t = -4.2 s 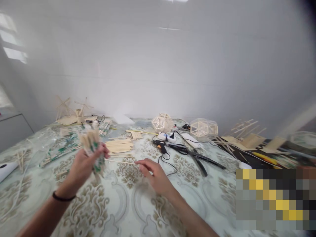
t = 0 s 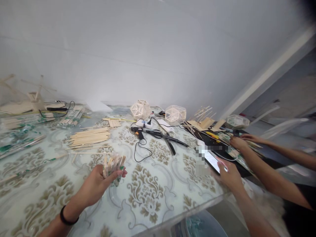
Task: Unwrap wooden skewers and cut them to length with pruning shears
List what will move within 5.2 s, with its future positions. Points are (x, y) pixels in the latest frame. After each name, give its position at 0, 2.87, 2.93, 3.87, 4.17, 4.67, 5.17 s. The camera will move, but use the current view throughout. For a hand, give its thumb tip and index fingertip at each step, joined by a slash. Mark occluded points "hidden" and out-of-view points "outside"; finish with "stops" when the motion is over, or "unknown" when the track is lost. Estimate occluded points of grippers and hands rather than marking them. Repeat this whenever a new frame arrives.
bundle of wooden skewers in green-printed wrappers: (113, 170) (113, 170) (113, 170) (113, 169) (116, 168) (104, 158) (107, 161)
left hand: (121, 171)/(122, 176) (121, 170)/(124, 174) (121, 170)/(124, 174) (121, 170)/(123, 175) (124, 167)/(124, 172) (110, 157)/(112, 154) (112, 159)/(115, 162)

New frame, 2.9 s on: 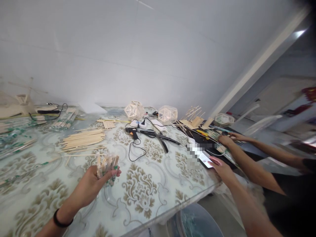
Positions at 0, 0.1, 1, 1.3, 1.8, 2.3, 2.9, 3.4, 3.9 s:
bundle of wooden skewers in green-printed wrappers: (108, 170) (108, 170) (108, 170) (110, 168) (98, 159) (102, 161) (98, 164) (103, 165) (99, 165)
left hand: (116, 170)/(119, 174) (116, 170)/(119, 174) (115, 169)/(118, 175) (118, 166)/(119, 171) (105, 158)/(107, 155) (107, 159)/(109, 162) (105, 166)/(105, 165) (109, 165)/(109, 165) (107, 167)/(107, 169)

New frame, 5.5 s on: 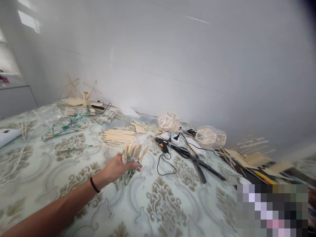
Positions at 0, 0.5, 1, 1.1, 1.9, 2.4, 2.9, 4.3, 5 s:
bundle of wooden skewers in green-printed wrappers: (130, 163) (131, 162) (133, 161) (132, 163) (137, 166) (136, 164) (136, 172) (137, 164) (136, 163)
left hand: (140, 163)/(139, 168) (141, 163)/(140, 168) (142, 162)/(141, 167) (141, 162)/(141, 167) (143, 163)/(140, 166) (142, 162)/(144, 157) (141, 176)/(146, 174) (141, 162)/(135, 168) (139, 162)/(137, 163)

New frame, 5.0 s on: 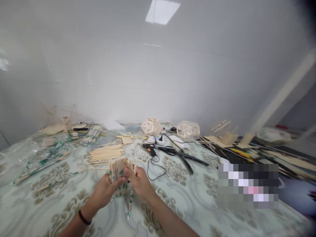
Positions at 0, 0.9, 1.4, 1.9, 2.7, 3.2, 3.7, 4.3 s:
bundle of wooden skewers in green-printed wrappers: (122, 178) (123, 177) (126, 179) (124, 178) (128, 180) (128, 176) (129, 180) (128, 182)
left hand: (125, 176)/(126, 177) (124, 175)/(123, 180) (128, 178)/(126, 185) (126, 178)/(126, 182) (129, 180)/(129, 185) (126, 175)/(132, 177) (132, 184)/(137, 184) (133, 194)/(135, 177)
right hand: (124, 168)/(128, 177) (125, 166)/(124, 169) (127, 166)/(128, 171) (122, 172)/(120, 171) (128, 166)/(124, 166) (131, 164)/(125, 164) (124, 171)/(122, 173) (121, 175)/(118, 177)

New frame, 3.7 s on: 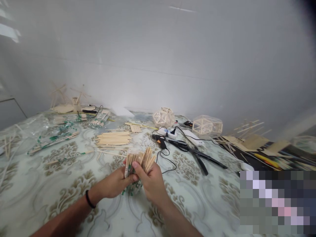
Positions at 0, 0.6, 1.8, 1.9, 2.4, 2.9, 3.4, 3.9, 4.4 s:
bundle of wooden skewers in green-printed wrappers: (137, 170) (137, 173) (133, 169) (133, 169) (134, 165) (131, 166) stops
left hand: (141, 175)/(144, 174) (141, 187)/(144, 168) (131, 160)/(133, 161) (129, 158)/(132, 157) (129, 159)/(131, 162) (130, 160)/(132, 165) (129, 159)/(129, 164) (131, 160)/(133, 165) (129, 162)/(128, 169)
right hand: (134, 161)/(131, 162) (130, 165)/(126, 165) (129, 164)/(129, 160) (130, 163)/(129, 160) (131, 160)/(129, 162) (130, 162)/(130, 167) (130, 163)/(128, 164) (129, 164)/(131, 171) (128, 166)/(137, 175)

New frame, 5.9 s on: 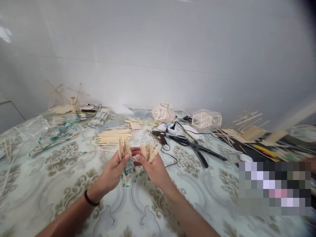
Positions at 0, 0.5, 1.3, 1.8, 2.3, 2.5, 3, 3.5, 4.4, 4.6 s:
left hand: (130, 154)/(136, 150) (141, 166)/(143, 153) (140, 165)/(138, 173) (137, 163)/(138, 164) (137, 162)/(139, 162) (137, 163)/(139, 164) (137, 164)/(138, 166) (136, 161)/(134, 171) (137, 161)/(138, 165) (139, 164)/(141, 164)
right hand: (135, 154)/(130, 153) (137, 154)/(131, 151) (142, 153)/(140, 158) (137, 156)/(136, 158) (136, 157)/(138, 160) (137, 157)/(137, 159) (135, 158)/(137, 165) (137, 157)/(137, 160) (137, 155)/(138, 153) (139, 154)/(139, 153)

